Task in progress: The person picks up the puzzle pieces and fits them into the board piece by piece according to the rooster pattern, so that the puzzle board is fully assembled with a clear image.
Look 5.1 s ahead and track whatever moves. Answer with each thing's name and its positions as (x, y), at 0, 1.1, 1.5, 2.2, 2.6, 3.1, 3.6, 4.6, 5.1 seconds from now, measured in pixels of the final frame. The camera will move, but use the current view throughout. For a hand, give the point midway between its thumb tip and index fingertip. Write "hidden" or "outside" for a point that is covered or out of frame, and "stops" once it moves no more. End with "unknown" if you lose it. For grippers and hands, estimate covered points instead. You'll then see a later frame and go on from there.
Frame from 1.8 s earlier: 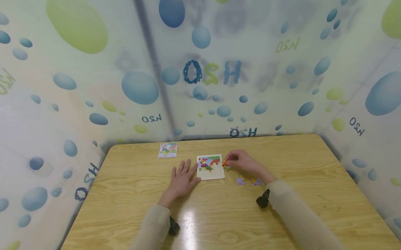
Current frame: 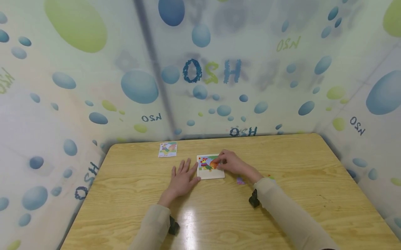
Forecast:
lavender puzzle piece with light green top: (240, 181) (240, 181) (240, 181) (240, 179) (240, 179) (225, 174) (209, 169) (203, 172) (202, 173)
right hand: (211, 165) (233, 169) (238, 177) (237, 180) (236, 177) (222, 172) (207, 166) (199, 170) (199, 170)

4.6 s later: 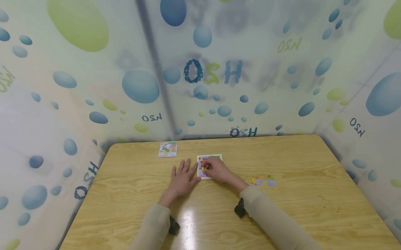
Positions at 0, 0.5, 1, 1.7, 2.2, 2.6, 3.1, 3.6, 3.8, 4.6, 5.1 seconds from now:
yellow and lavender puzzle piece: (256, 181) (256, 181) (256, 181) (256, 181) (256, 181) (256, 181) (255, 181) (247, 179) (237, 176) (212, 172) (210, 173)
right hand: (199, 170) (199, 171) (200, 170) (230, 165) (250, 173) (253, 179) (253, 180) (245, 177) (235, 175) (212, 171) (210, 172)

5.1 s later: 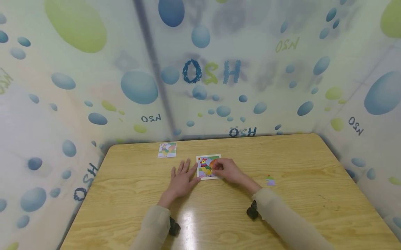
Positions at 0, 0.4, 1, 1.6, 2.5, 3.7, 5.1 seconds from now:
lavender and green puzzle piece with red spot: (271, 181) (271, 181) (271, 181) (271, 181) (271, 181) (268, 180) (224, 171)
right hand: (209, 172) (208, 172) (208, 173) (225, 167) (269, 177) (264, 177) (220, 167)

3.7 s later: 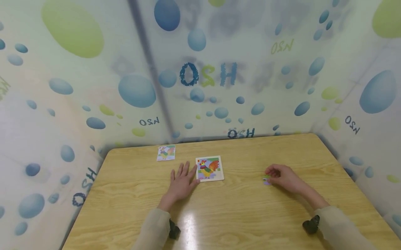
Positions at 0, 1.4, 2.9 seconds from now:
lavender and green puzzle piece with red spot: (267, 181) (222, 172) (217, 173)
right hand: (263, 177) (219, 169) (214, 170)

